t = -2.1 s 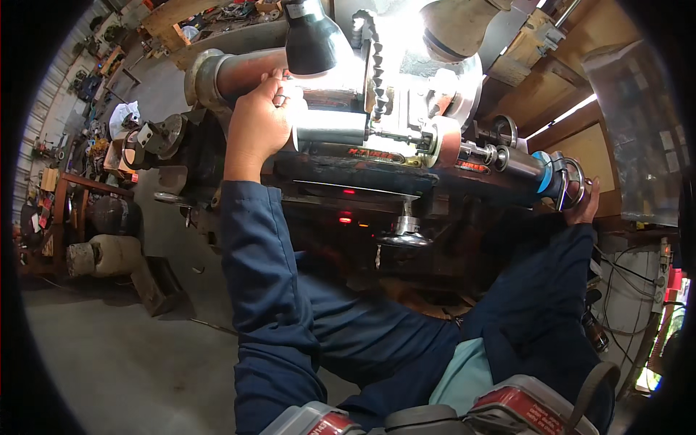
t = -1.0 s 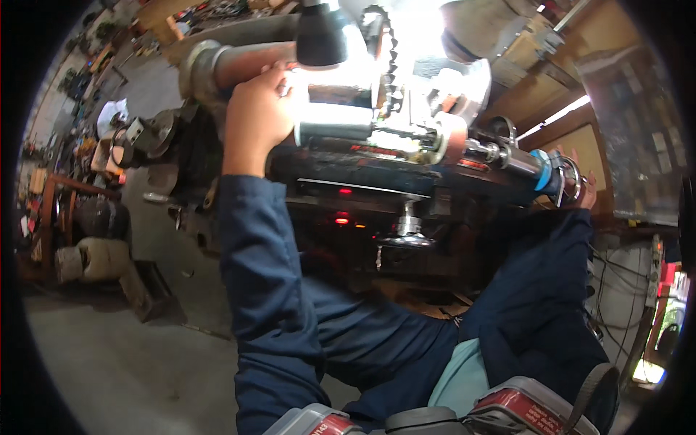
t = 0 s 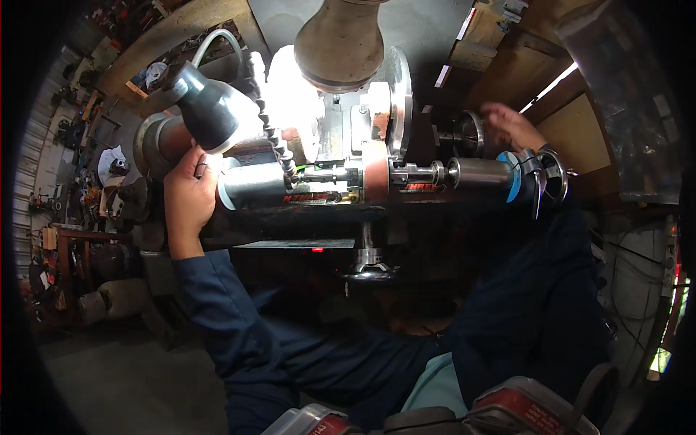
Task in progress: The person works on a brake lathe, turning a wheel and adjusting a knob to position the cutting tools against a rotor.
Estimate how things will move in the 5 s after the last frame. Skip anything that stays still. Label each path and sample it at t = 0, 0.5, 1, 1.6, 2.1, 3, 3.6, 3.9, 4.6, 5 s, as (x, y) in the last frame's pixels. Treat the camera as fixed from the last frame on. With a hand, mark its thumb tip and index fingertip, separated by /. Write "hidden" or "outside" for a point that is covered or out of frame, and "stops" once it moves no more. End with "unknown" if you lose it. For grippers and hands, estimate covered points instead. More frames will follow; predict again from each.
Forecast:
chrome lever handle: (201, 169) (193, 177) (193, 182) (197, 174) (193, 177) (192, 175) (195, 177) (199, 171) (213, 150) (219, 142)
left hand: (213, 158)/(217, 145) (209, 163)/(207, 150) (207, 169)/(207, 154) (209, 166)/(209, 151) (212, 171)/(211, 158) (218, 163)/(218, 151) (211, 166)/(211, 154) (215, 160)/(213, 149) (217, 145)/(219, 137) (218, 139)/(219, 130)
right hand: (492, 122)/(482, 120) (487, 150)/(483, 149) (482, 156)/(476, 155) (480, 125)/(473, 130) (491, 152)/(489, 156) (484, 139)/(480, 138) (489, 151)/(484, 154) (479, 135)/(473, 134) (589, 189)/(582, 168) (572, 183)/(581, 166)

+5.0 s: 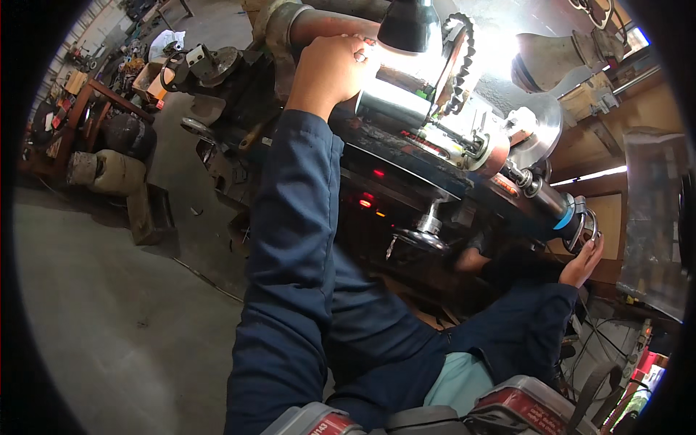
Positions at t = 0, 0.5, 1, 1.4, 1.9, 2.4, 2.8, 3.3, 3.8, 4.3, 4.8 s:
chrome handwheel with crank handle: (421, 239) (421, 239) (421, 239) (421, 239) (421, 239) (421, 239) (421, 239) (421, 239) (421, 239) (395, 246) (426, 244)
chrome lever handle: (361, 54) (333, 81) stops
left hand: (361, 52)/(363, 46) (303, 117)/(297, 123) (344, 157)/(339, 159) (338, 148)/(336, 143) (340, 153)/(336, 138) (338, 157)/(336, 138) (331, 156)/(329, 149) (335, 162)/(336, 166) (332, 181)/(319, 180) (383, 248)/(382, 240) (434, 278)/(436, 274)
right hand: (593, 242)/(602, 235) (589, 241)/(602, 241) (583, 240)/(594, 233) (578, 238)/(592, 233) (586, 235)/(597, 227) (587, 235)/(596, 224) (581, 214)/(593, 200) (451, 90)/(463, 94) (488, 116)/(499, 105) (590, 222)/(599, 210) (590, 229)/(595, 216)

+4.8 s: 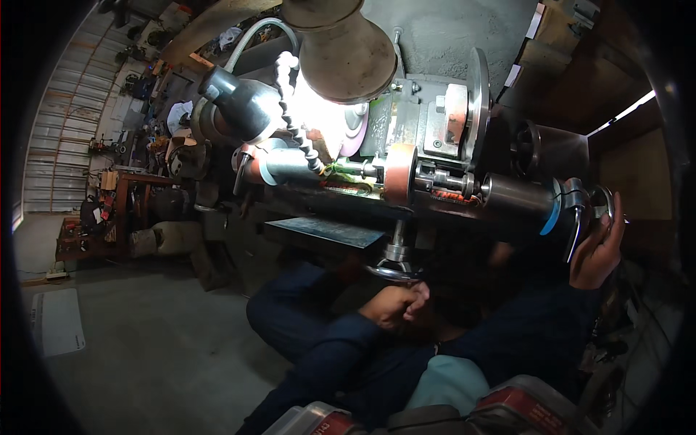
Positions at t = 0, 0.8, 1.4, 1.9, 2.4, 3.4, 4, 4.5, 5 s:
chrome spoked spindle handwheel: (601, 215) (600, 210) (603, 217) (599, 207) (597, 214) (597, 202) (600, 211) stops
chrome handwheel with crank handle: (393, 273) (390, 272) (395, 269) (397, 265) (397, 265) (400, 260) (394, 269) (395, 266) (395, 262)
left hand: (421, 299)/(423, 294) (391, 275)/(397, 264) (360, 255)/(363, 250) (372, 247)/(378, 245) (373, 242)/(389, 238) (380, 240)/(390, 234) (387, 269)/(379, 243) (386, 269)/(388, 244) (383, 271)/(389, 245)
right hand: (610, 216)/(617, 194) (608, 202)/(608, 181) (609, 223)/(619, 203) (610, 190)/(610, 174) (608, 196)/(610, 179) (603, 180)/(603, 171) (606, 217)/(615, 200) (610, 197)/(613, 180) (608, 197)/(611, 180)

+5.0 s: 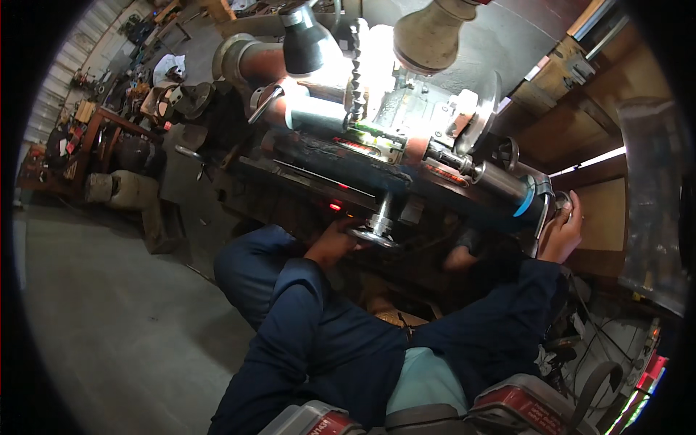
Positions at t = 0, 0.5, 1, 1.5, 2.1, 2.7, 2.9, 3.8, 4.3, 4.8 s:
chrome lever handle: (264, 105) (264, 105) (267, 90) (269, 93) hidden hidden hidden hidden hidden hidden
left hand: (358, 246)/(366, 224) (278, 184)/(279, 181) (274, 84)/(278, 65) (287, 90)/(284, 78) (273, 93)/(273, 81) (262, 96)/(263, 91) (260, 95)/(261, 89) (253, 107)/(250, 92) (280, 90)/(278, 81) (280, 91)/(283, 77)
right hand: (570, 203)/(573, 193) (568, 214)/(578, 205) (560, 216)/(573, 209) (606, 238)/(607, 229) (508, 190)/(504, 187) (506, 168)/(507, 170) (510, 178)/(505, 189) (517, 149)/(512, 150) (508, 160)/(504, 152) (508, 163)/(505, 153)

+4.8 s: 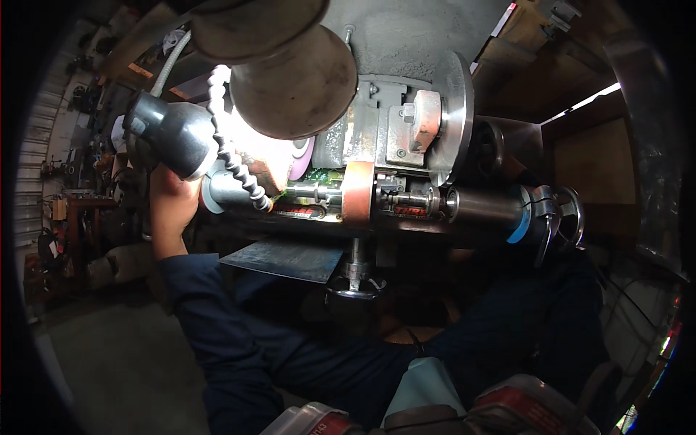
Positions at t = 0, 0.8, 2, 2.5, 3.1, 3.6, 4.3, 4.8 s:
chrome handwheel with crank handle: (356, 290) (356, 290) (351, 273) (355, 285) stops
left hand: (198, 167)/(194, 149) (203, 159)/(193, 144) (205, 153)/(195, 140) (206, 155)/(195, 141) (203, 155)/(192, 140) (198, 162)/(189, 148) stops
right hand: (492, 142)/(486, 129) (457, 264)/(451, 258) (355, 273)/(346, 280) (337, 294)/(334, 289) (355, 286)/(340, 289) (375, 273)/(342, 276) (375, 273)/(340, 286) (380, 274)/(359, 289)

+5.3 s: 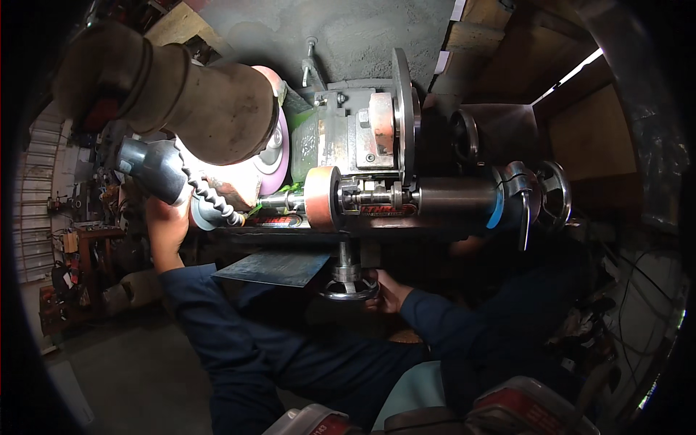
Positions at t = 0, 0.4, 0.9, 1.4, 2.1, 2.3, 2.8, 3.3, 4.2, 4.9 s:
chrome lever handle: hidden hidden hidden hidden (170, 205) (180, 190) stops
left hand: (189, 187)/(180, 178) (184, 194)/(175, 182) (185, 194)/(177, 184) (190, 187)/(183, 178) (190, 186)/(181, 176) (194, 178)/(187, 168) stops
right hand: (365, 273)/(364, 285) (359, 272)/(349, 286) (359, 270)/(349, 283) (372, 274)/(363, 281) (481, 305)/(458, 272) (579, 202)/(573, 175) (564, 184)/(566, 160) (561, 169)/(558, 150) (539, 156)/(536, 155) (541, 148)/(538, 141)

